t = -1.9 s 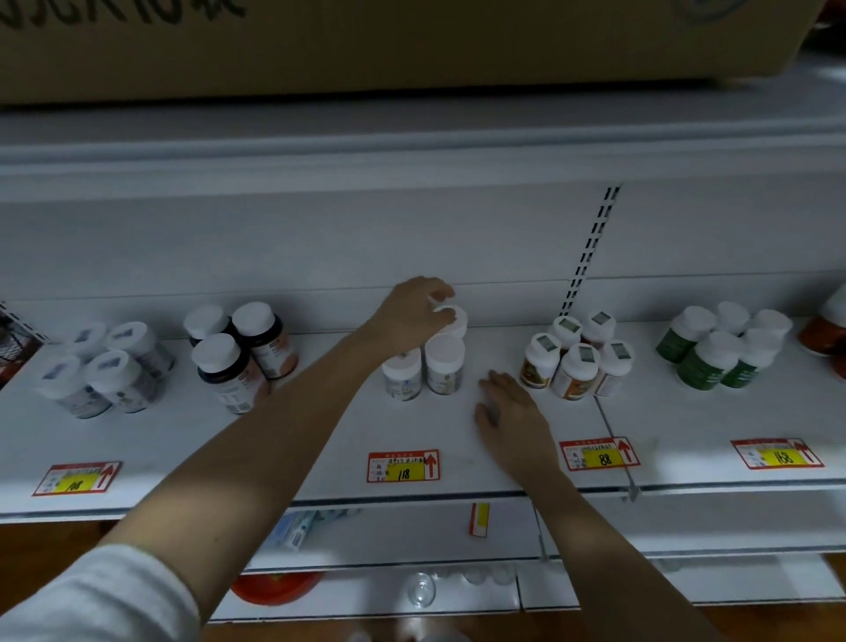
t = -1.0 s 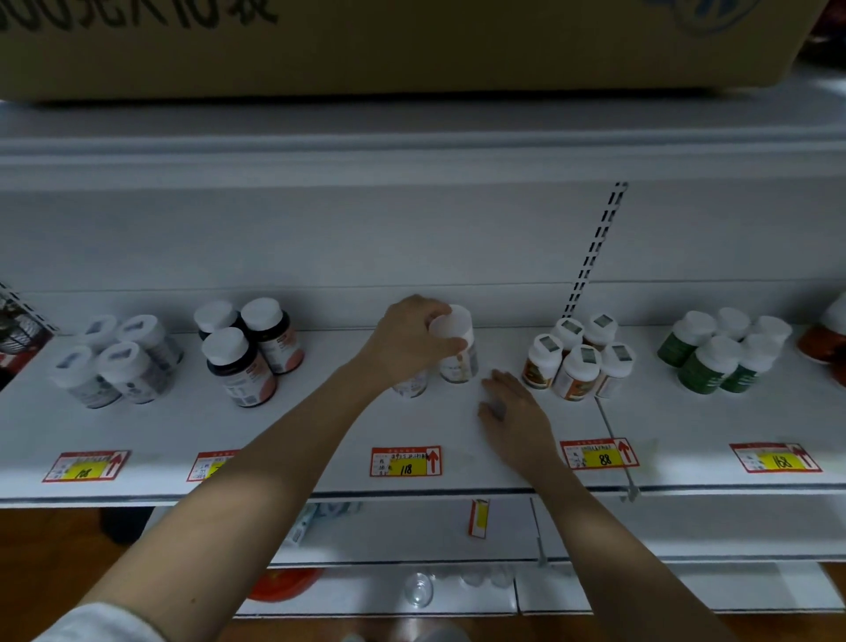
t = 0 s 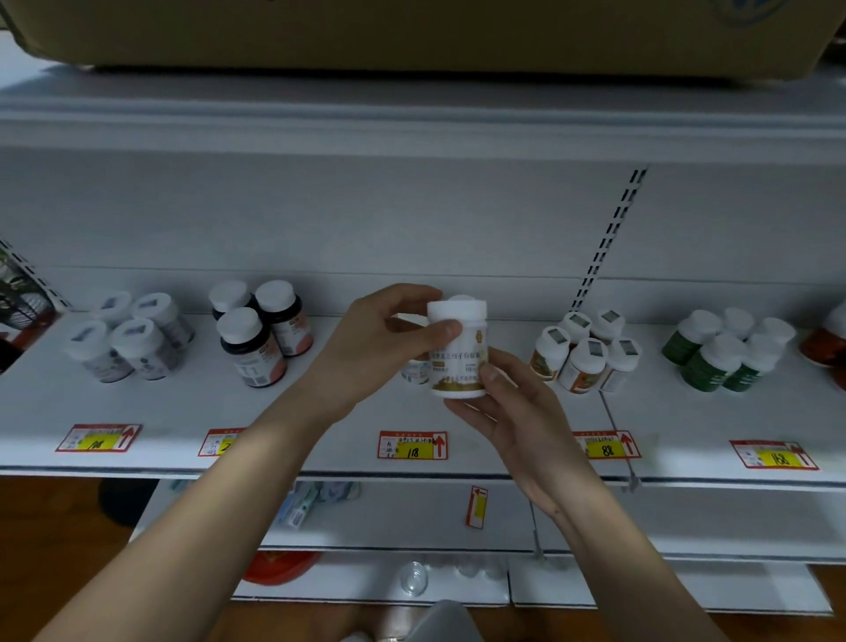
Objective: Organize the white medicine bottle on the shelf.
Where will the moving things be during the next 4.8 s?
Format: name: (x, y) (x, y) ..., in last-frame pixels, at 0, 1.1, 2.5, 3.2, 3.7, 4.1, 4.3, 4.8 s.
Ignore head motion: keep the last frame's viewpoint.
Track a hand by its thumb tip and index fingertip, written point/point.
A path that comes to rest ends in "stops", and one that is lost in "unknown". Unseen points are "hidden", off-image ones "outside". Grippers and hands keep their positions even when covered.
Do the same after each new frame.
white medicine bottle with gold label: (457, 348) (449, 332) (442, 341) (444, 350) (471, 337) (480, 315) (480, 313) (488, 291)
left hand: (452, 324)/(445, 296) (442, 314)/(435, 296) (447, 330)/(446, 308) (448, 336)/(441, 309) (450, 381)/(466, 299) (457, 363)/(476, 281) (465, 326)/(477, 245) (489, 242)/(481, 309)
right hand: (485, 370)/(462, 352) (460, 357)/(466, 325) (447, 381)/(465, 339) (452, 365)/(459, 331) (462, 374)/(484, 303) (471, 362)/(497, 288) (486, 345)/(510, 264) (524, 234)/(485, 307)

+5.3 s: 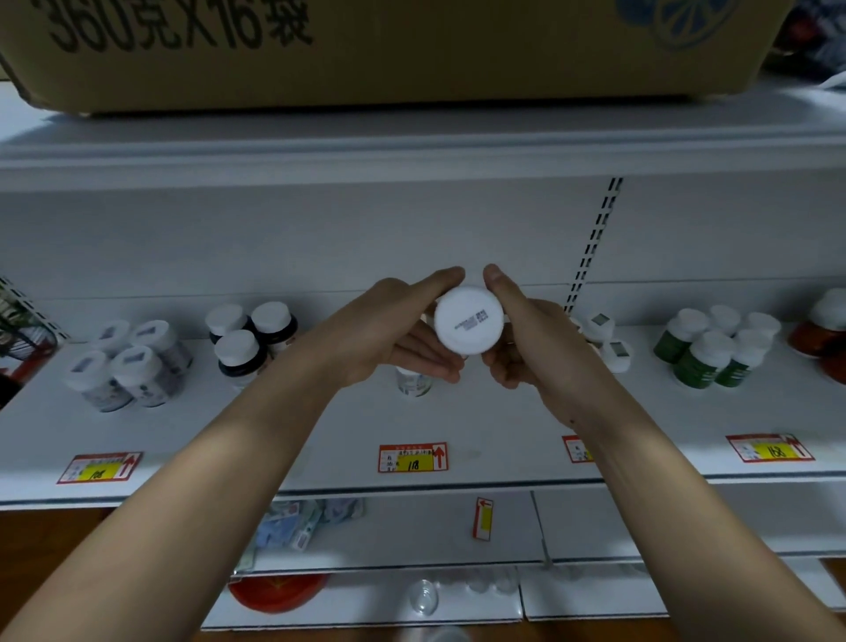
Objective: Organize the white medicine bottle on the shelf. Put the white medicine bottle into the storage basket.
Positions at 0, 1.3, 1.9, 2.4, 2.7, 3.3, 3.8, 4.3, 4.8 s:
white medicine bottle with gold label: (468, 320) (455, 362) (453, 360) (498, 370) (660, 441) outside hidden hidden outside
left hand: (466, 272)/(469, 331) (462, 373)/(449, 333) (454, 372)/(442, 336) (513, 368)/(494, 338) (674, 434)/(658, 394) unknown
right hand: (489, 265)/(464, 327) (485, 418)/(478, 396) (485, 416)/(476, 393) (519, 401)/(530, 370) (677, 481)/(681, 453) unknown

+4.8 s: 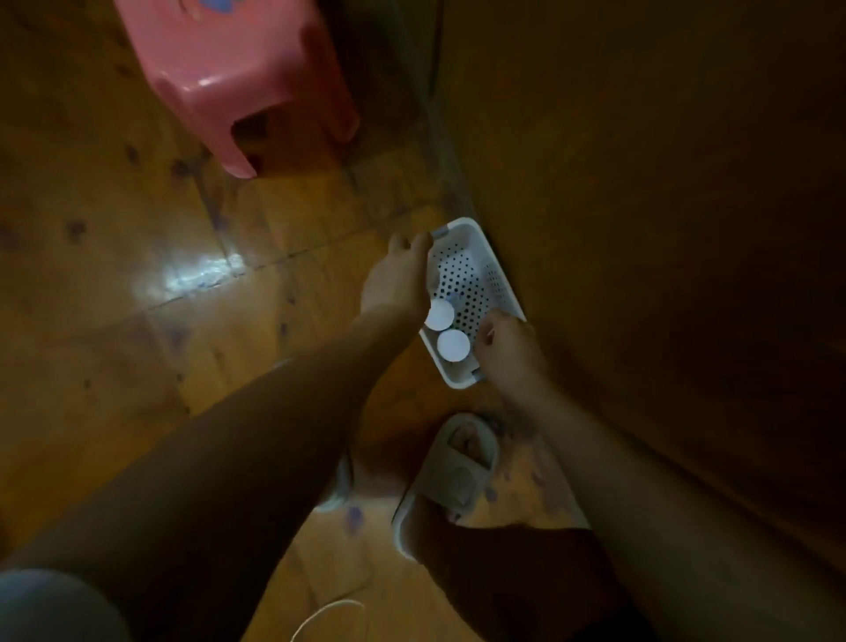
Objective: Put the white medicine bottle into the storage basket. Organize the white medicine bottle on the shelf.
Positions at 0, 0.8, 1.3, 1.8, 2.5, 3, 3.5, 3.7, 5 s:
left hand: (423, 286)/(427, 241) (306, 356)/(280, 371) unknown
right hand: (482, 339)/(482, 343) (370, 372)/(401, 431) unknown

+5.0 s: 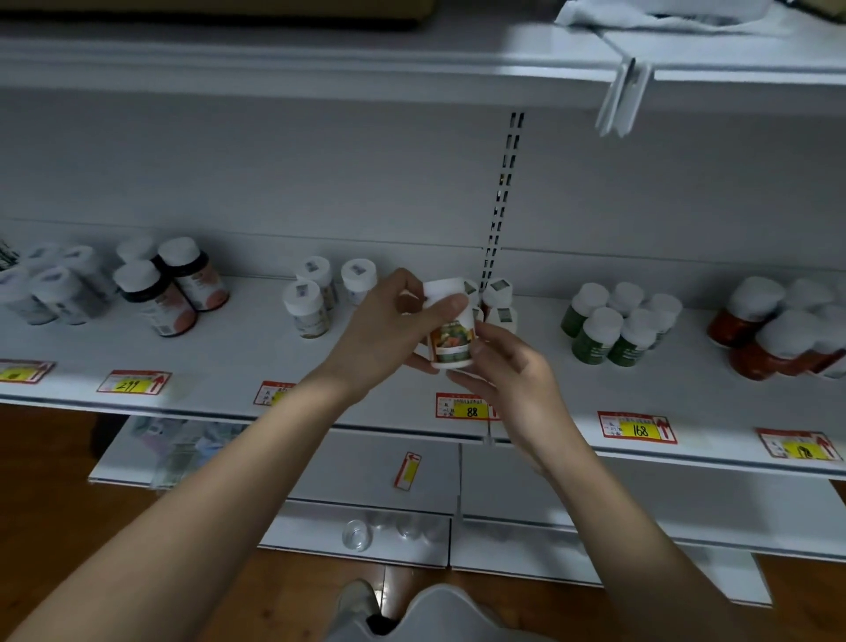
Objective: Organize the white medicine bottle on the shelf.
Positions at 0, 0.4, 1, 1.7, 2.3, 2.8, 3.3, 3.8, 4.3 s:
white medicine bottle with orange label: (449, 324) (460, 325) (472, 316) (476, 309) (473, 305) (471, 309) (497, 314) (546, 299) (560, 297)
left hand: (457, 297)/(428, 306) (466, 303)/(456, 297) (461, 304)/(453, 286) (464, 300)/(453, 286) (463, 299)/(451, 284) (479, 300)/(469, 287) (501, 302)/(491, 281) (555, 335)/(546, 274) (556, 337)/(573, 268)
right hand: (471, 342)/(462, 324) (470, 351)/(471, 324) (480, 346)/(484, 314) (487, 334)/(482, 305) (492, 327)/(477, 303) (464, 343)/(490, 307) (511, 333)/(505, 312) (537, 343)/(552, 294) (544, 321)/(573, 266)

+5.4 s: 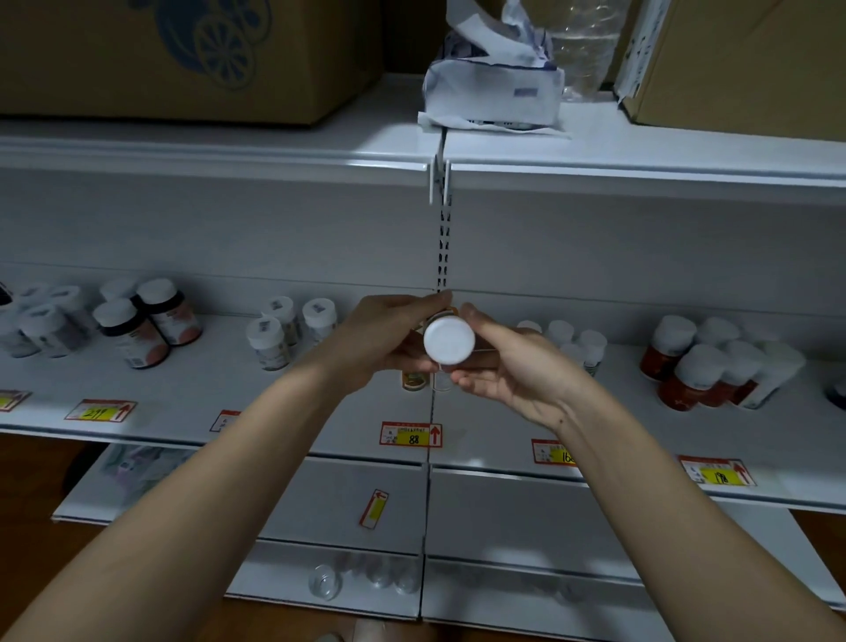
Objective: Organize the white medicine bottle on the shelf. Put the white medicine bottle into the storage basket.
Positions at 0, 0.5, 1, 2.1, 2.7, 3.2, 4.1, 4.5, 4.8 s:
white medicine bottle with orange label: (448, 338) (449, 330) (459, 335) hidden hidden outside hidden hidden hidden
left hand: (451, 294)/(453, 318) (451, 321)/(438, 290) (465, 342)/(462, 308) unknown
right hand: (457, 306)/(445, 341) (475, 326)/(463, 355) (494, 345)/(509, 360) unknown

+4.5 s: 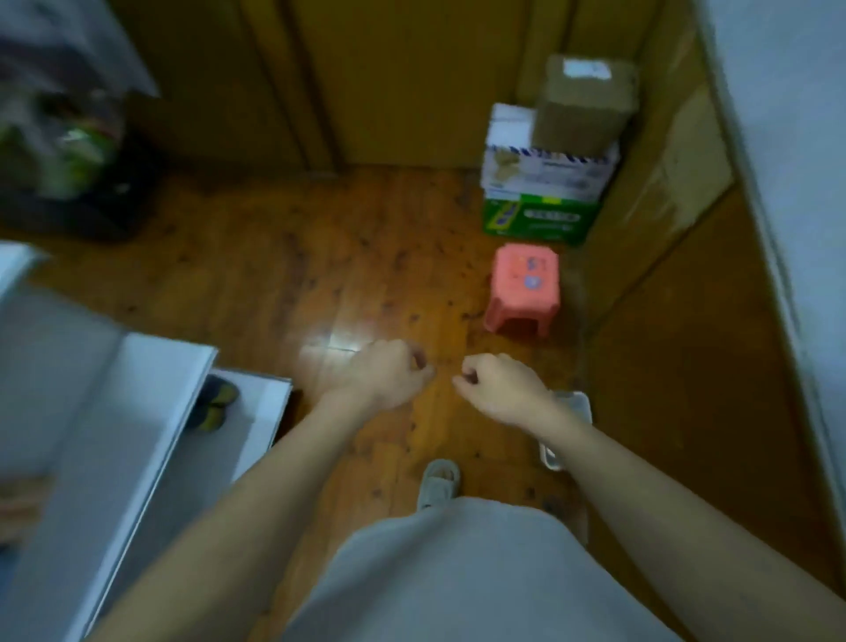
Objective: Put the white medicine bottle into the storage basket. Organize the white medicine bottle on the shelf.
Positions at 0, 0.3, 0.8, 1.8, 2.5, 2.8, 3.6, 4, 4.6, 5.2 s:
left hand: (437, 367)/(424, 373) (221, 445)/(221, 452) outside unknown
right hand: (455, 377)/(477, 397) (254, 431)/(282, 442) outside outside outside outside unknown

